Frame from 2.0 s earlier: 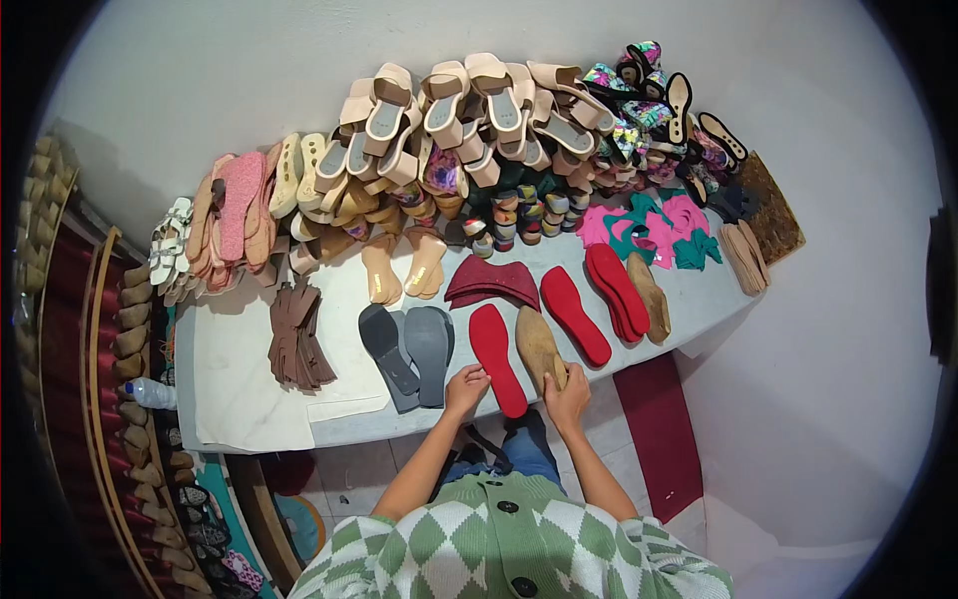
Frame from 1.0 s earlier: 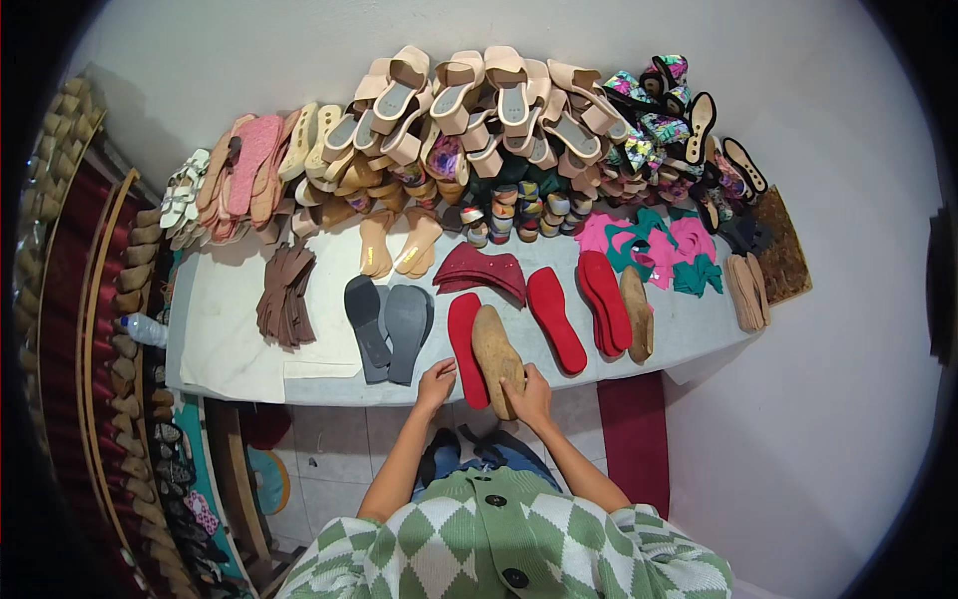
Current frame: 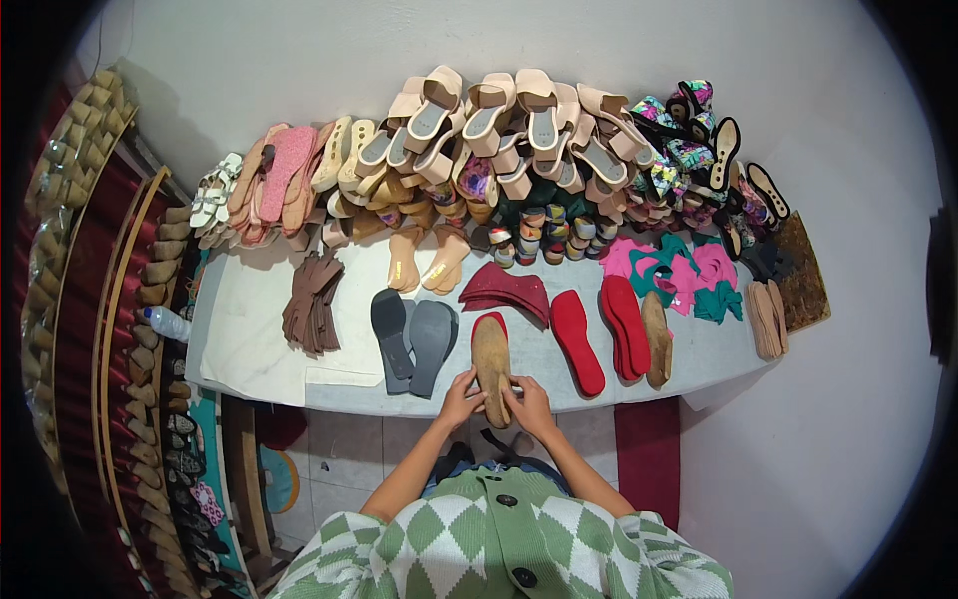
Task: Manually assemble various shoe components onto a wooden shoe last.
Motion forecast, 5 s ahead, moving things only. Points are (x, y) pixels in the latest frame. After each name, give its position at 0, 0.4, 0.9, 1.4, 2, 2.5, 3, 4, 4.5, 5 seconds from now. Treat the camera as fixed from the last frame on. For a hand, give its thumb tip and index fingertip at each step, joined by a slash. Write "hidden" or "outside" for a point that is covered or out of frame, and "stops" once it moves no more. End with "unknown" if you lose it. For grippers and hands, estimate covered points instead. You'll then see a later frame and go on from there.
red insole: (477, 356) (477, 356) (477, 356) (477, 356) (477, 356) (477, 356) (476, 319) (478, 329) (472, 363) (472, 363)
maroon sandal upper strap: (506, 286) (506, 286) (505, 286) (499, 283) (496, 337) (499, 343) (493, 346) (497, 345) (493, 341) (407, 344)
left hand: (486, 397)/(478, 368) (466, 372)/(470, 364) (463, 300)/(459, 289) (474, 299)/(462, 285) (487, 362)/(489, 363) (487, 368)/(479, 358) (485, 376)/(476, 363) (500, 382)/(479, 366) (465, 362)/(474, 369) (401, 376)/(401, 370)
right hand: (506, 389)/(512, 379) (520, 376)/(524, 364) (538, 305)/(550, 287) (530, 306)/(539, 285) (525, 340)/(518, 348) (508, 371)/(520, 362) (498, 375)/(512, 361) (506, 376)/(512, 368) (512, 370)/(516, 356) (499, 385)/(516, 357)

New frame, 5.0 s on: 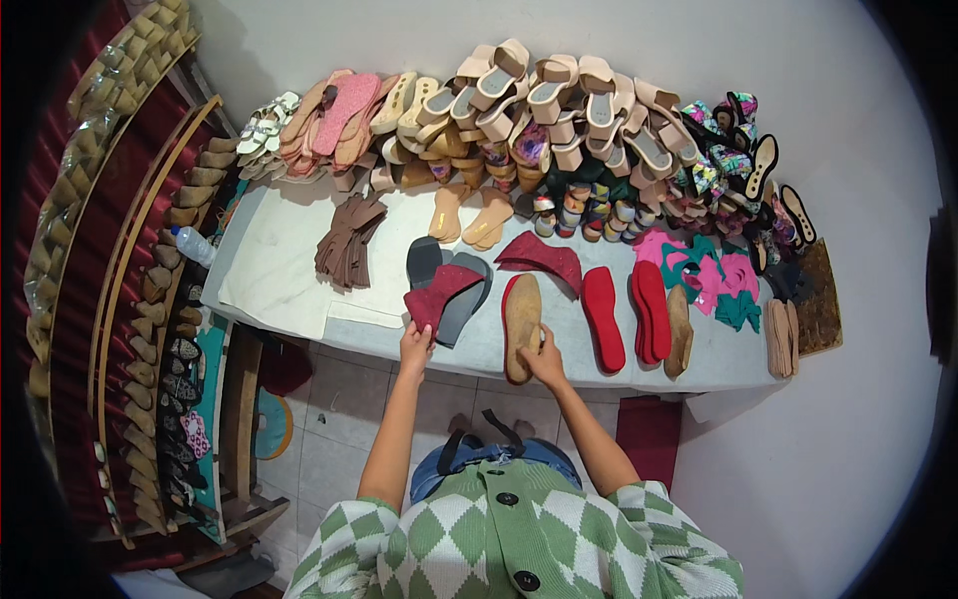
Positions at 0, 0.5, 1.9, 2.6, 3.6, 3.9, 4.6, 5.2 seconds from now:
wooden shoe last: (521, 326) (554, 335) (527, 331) (530, 330) (553, 334) stops
red insole: (506, 310) (506, 310) (506, 310) (506, 310) (506, 310) (506, 310) (506, 310) (536, 295)
maroon sandal upper strap: (440, 292) (407, 299) (461, 309) (468, 345) (458, 268) (501, 281) (544, 257) (543, 252)
left hand: (427, 324)/(428, 319) (378, 329)/(383, 324) (414, 331)/(422, 324) (434, 321)/(441, 319) (448, 281)/(445, 279) (477, 287)/(482, 288) (515, 251)/(511, 244) (517, 305)/(506, 292)
right hand: (521, 350)/(541, 326) (557, 356)/(556, 343) (525, 359)/(548, 322) (524, 360)/(547, 322) (548, 367)/(572, 330) (556, 366)/(581, 329) (568, 270)/(584, 261) (564, 274)/(578, 267)

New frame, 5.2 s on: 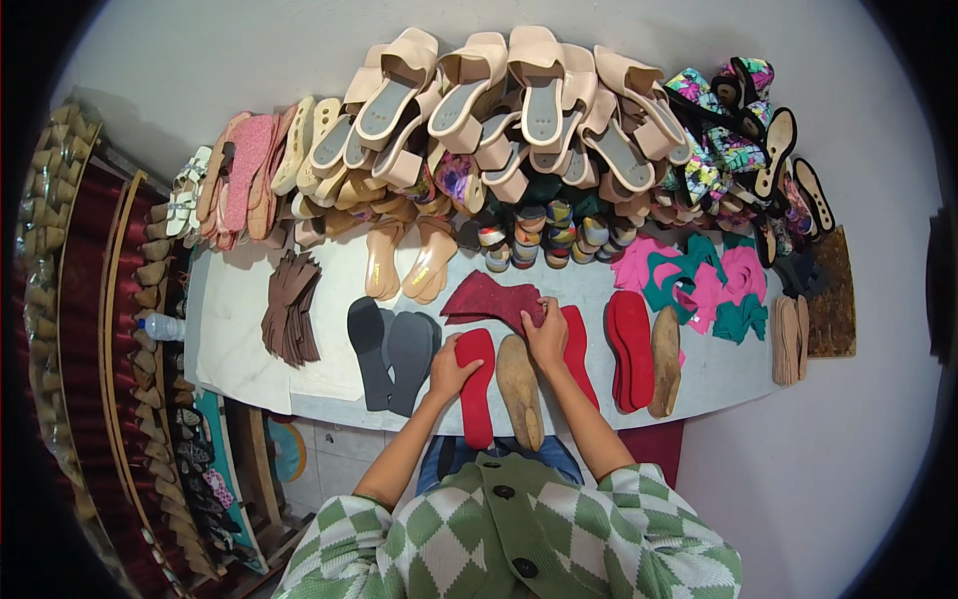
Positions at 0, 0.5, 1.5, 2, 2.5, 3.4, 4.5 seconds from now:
wooden shoe last: (518, 389) (518, 387) (519, 369) stops
red insole: (476, 388) (477, 390) (471, 379) (478, 382) (479, 385) (465, 409) (441, 439)
left hand: (475, 356)/(463, 342) (461, 352)/(463, 346) (454, 341)/(446, 321) (464, 346)/(457, 323) (441, 320)/(439, 306) (456, 359)/(455, 320) (442, 335)/(446, 286)
right hand: (526, 315)/(543, 303) (518, 401)/(542, 370) (489, 384)/(488, 370) (501, 381)/(501, 366) (504, 380)/(504, 367) (501, 388)/(501, 373) (492, 387)/(493, 372)

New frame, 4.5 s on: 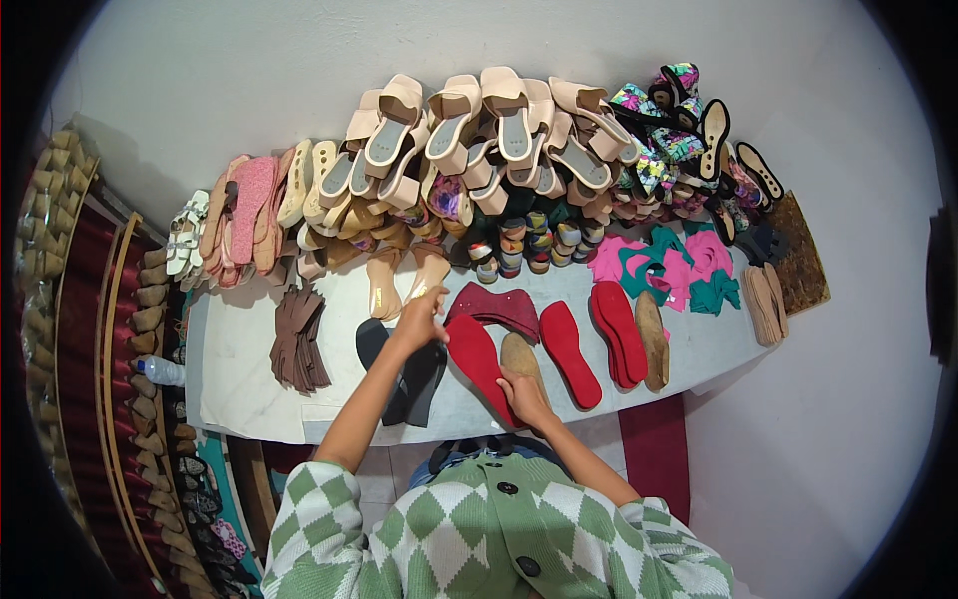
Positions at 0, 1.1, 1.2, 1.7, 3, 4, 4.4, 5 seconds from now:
wooden shoe last: (521, 367) (521, 367) (522, 383) (504, 390) (484, 391) stops
red insole: (482, 368) (470, 378) (456, 342) stops
maroon sandal upper strap: (494, 304) (494, 304) (494, 304) (494, 304) (494, 307) (474, 358) stops
left hand: (448, 341)/(447, 296) (464, 361)/(457, 360) (463, 362)/(456, 359) (463, 362)/(457, 361) (461, 315)/(452, 306) (449, 380)/(437, 380) (454, 388)/(441, 379) (455, 390)/(441, 364)
right hand: (499, 383)/(498, 371) (507, 383)/(509, 367) (520, 374)/(531, 347) (504, 407)/(523, 365) (527, 317)/(541, 309) (511, 360)/(521, 349) (512, 366)/(521, 355) (511, 371)/(518, 357)

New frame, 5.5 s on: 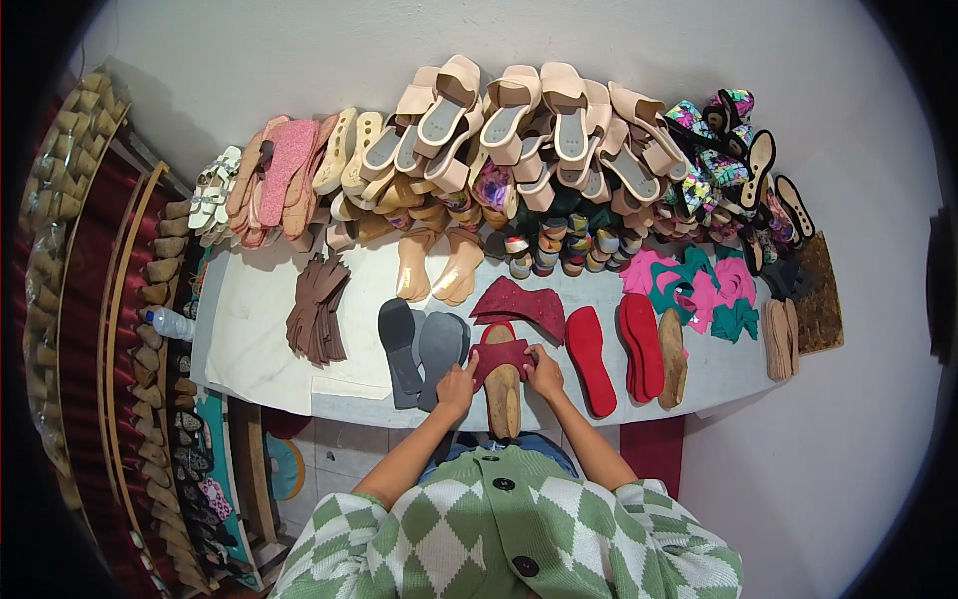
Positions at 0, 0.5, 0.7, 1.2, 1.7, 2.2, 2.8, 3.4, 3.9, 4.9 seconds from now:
left hand: (473, 382)/(477, 353) (474, 358)/(472, 346) (479, 356)/(475, 335) (475, 358)/(473, 341) (476, 359)/(476, 343) (478, 358)/(477, 343) (479, 355)/(484, 332) (477, 356)/(474, 345) stops

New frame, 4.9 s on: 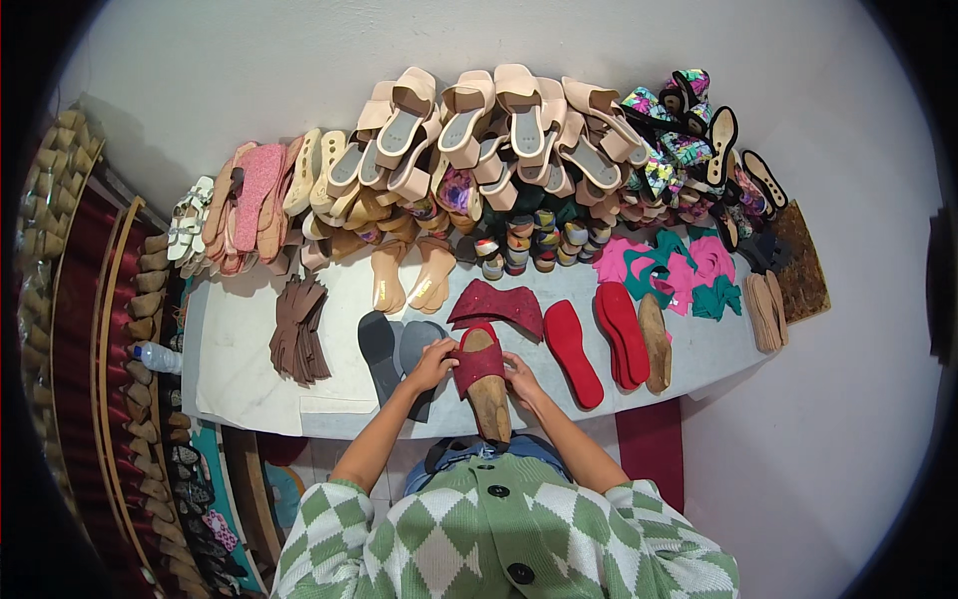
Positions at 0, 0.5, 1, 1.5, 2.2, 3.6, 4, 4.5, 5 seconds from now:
wooden shoe last: (485, 389) (483, 397) (499, 400) (518, 368) (503, 356) (494, 366) (496, 365) (489, 379) (485, 379)
red insole: (464, 338) (485, 333) (534, 342) (511, 443) (493, 397) (495, 293) (482, 303) (479, 333) (506, 364)
maroon sandal upper strap: (479, 364) (479, 373) (495, 376) (500, 336) (496, 322) (484, 332) (484, 328) (481, 340) (485, 348)
left hand: (457, 364)/(456, 354) (454, 371)/(458, 360) (470, 364)/(472, 352) (478, 333)/(480, 319) (476, 317)/(454, 296) (498, 353)/(474, 323) (495, 349)/(470, 322) (501, 360)/(462, 324) (474, 340)/(471, 328)
right hand: (498, 370)/(497, 355) (499, 376)/(498, 357) (518, 367)/(522, 346) (531, 335)/(527, 317) (524, 325)/(522, 306) (513, 333)/(514, 320) (511, 329)/(506, 319) (504, 334)/(498, 327) (505, 347)/(502, 334)

